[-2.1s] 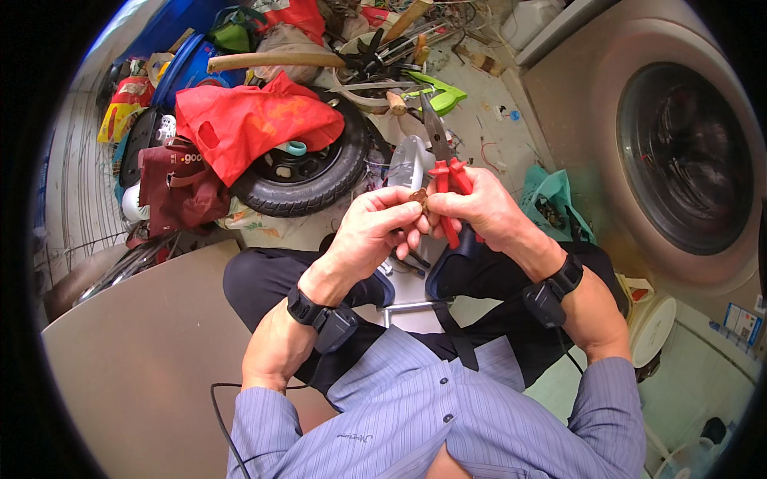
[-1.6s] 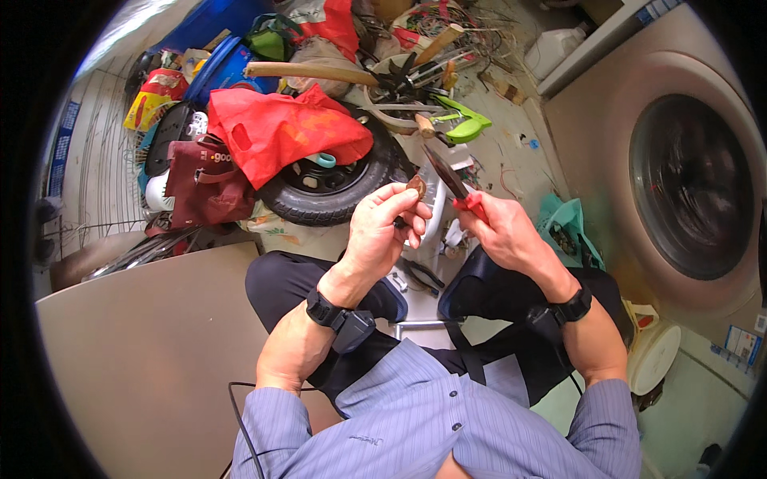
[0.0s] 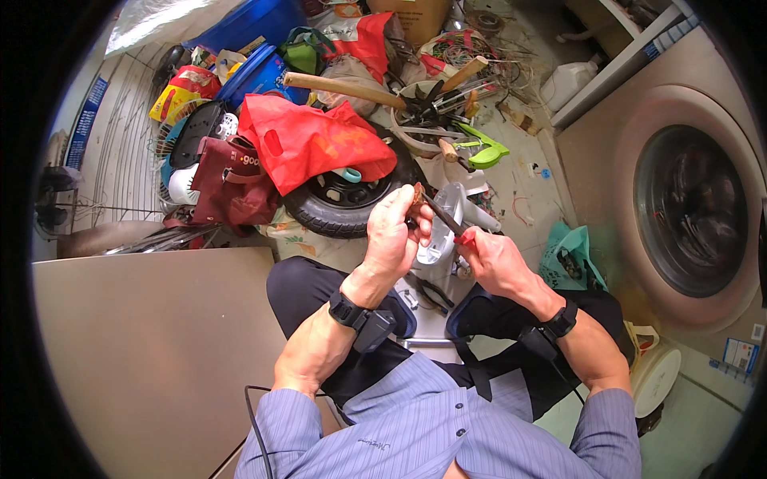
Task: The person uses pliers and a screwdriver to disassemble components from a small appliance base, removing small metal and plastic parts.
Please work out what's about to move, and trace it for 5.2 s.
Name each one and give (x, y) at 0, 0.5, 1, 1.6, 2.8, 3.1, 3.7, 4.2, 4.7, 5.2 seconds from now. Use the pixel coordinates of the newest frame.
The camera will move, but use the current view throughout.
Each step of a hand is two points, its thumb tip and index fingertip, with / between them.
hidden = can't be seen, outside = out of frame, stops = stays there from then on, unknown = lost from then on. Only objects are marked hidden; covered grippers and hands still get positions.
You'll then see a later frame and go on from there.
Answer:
red-handled needle-nose pliers: (458, 231) (465, 226) (478, 214) (472, 220) (467, 228) (466, 230) (470, 224) (479, 219) (481, 214) (477, 221)
small copper and black component: (417, 194) (422, 190) (419, 183) (423, 187) (423, 190) (428, 185) (429, 194) stops
left hand: (404, 187)/(418, 202) (411, 187)/(423, 196) (416, 188)/(420, 185) (421, 192)/(419, 191) (417, 187)/(422, 192) (417, 183)/(424, 189) (420, 188)/(433, 190) (418, 188)/(430, 183) (422, 189)/(433, 186) (426, 194)/(431, 184)
right hand: (462, 247)/(467, 245) (469, 241)/(470, 235) (488, 226)/(488, 218) (486, 232)/(487, 230) (471, 243)/(474, 239) (466, 250)/(467, 252) (476, 236)/(478, 231) (489, 230)/(487, 218) (498, 225)/(493, 207) (484, 233)/(486, 230)

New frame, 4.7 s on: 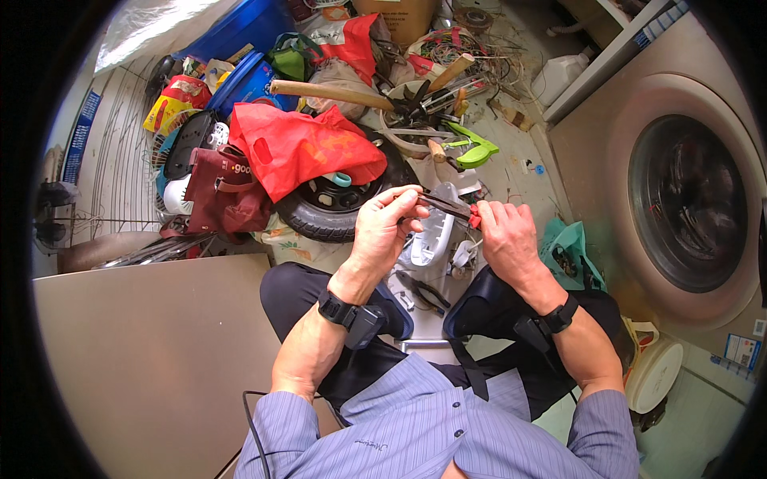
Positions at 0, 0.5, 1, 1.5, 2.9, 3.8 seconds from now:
red-handled needle-nose pliers: (470, 214) (466, 221) (455, 232) (480, 208) (477, 202) (435, 228)
small copper and black component: (419, 196) (419, 192) (408, 194) hidden hidden (359, 202)
left hand: (408, 192)/(419, 188) (412, 197)/(418, 186) (408, 199)/(407, 185) (407, 194)/(410, 183) (372, 209)/(377, 205) (338, 175)/(366, 170)
right hand: (488, 225)/(482, 207) (474, 233)/(476, 230) (454, 249)/(456, 249) (476, 226)/(476, 223) (472, 221)/(468, 221) (436, 249)/(430, 240)

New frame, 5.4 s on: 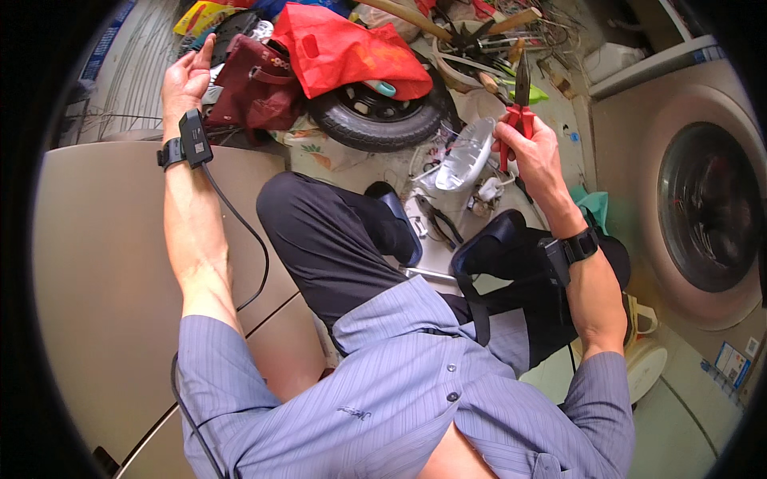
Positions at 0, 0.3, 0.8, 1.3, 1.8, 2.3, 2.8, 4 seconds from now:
red-handled needle-nose pliers: (520, 110) (531, 120) (544, 140) (538, 148) (534, 146) (532, 136) (527, 140) (512, 147)
white plastic appliance base: (465, 156) (465, 156) (465, 156) (465, 156) (465, 156) (480, 154) (476, 170) (476, 170)
small black ring-shaped part: hidden hidden hidden hidden (437, 170) (423, 161) (426, 139) (489, 165)
left hand: (217, 48)/(229, 38) (380, 64)/(391, 69) (425, 171)/(426, 168) (434, 177)/(428, 175) (434, 170)/(433, 168) (423, 159)/(421, 153) (423, 135)/(424, 133) (477, 166)/(488, 155)
right hand: (508, 127)/(509, 126) (515, 134)/(515, 134) (527, 152)/(527, 151) (523, 162)/(524, 160) (520, 160)/(520, 157) (520, 152)/(520, 147) (517, 157)/(518, 149) (505, 163)/(497, 169)

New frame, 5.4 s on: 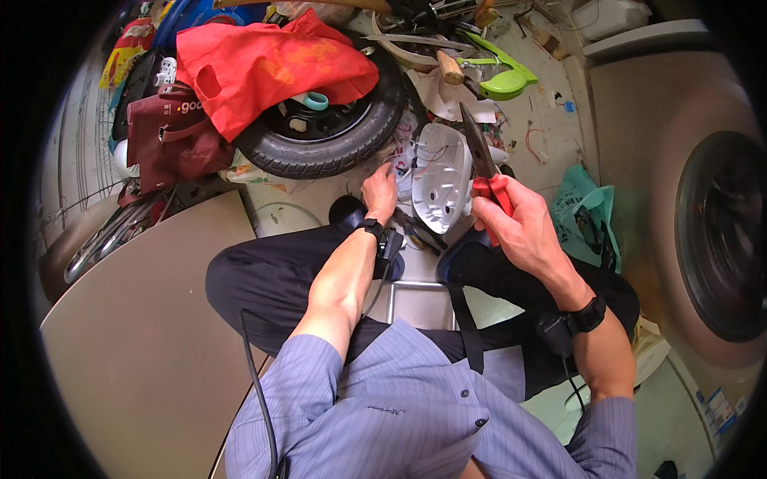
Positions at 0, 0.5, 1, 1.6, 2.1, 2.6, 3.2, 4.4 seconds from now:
red-handled needle-nose pliers: (490, 178) (498, 178) (676, 166) (684, 176) (673, 163) (627, 135) (581, 134) (558, 127)
small black ring-shaped part: hidden hidden hidden (533, 200) (472, 222) hidden hidden (381, 157)
left hand: (394, 174)/(389, 164) (393, 172)/(389, 165) (429, 260)/(430, 258) (549, 189)/(544, 195) (500, 216)/(496, 225) (395, 180)/(395, 182) (396, 176)/(397, 183) (378, 134)/(391, 138)
right hand: (479, 204)/(477, 195) (490, 200)/(488, 192) (658, 169)/(648, 157) (668, 179)/(659, 169) (657, 169)/(648, 157) (603, 150)/(594, 137) (555, 154)/(550, 145) (538, 150)/(532, 140)

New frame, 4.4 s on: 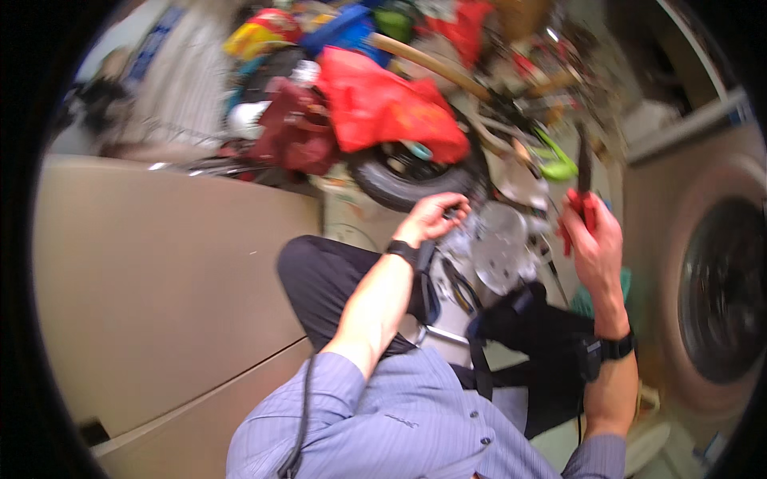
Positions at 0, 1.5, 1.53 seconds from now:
red-handled needle-nose pliers: (582, 195) (587, 210) (587, 213)
left hand: (455, 193)/(464, 200) (486, 238)/(479, 242) (490, 249)/(481, 252)
right hand: (568, 208)/(566, 203) (578, 224)/(573, 221) (578, 226)/(573, 222)

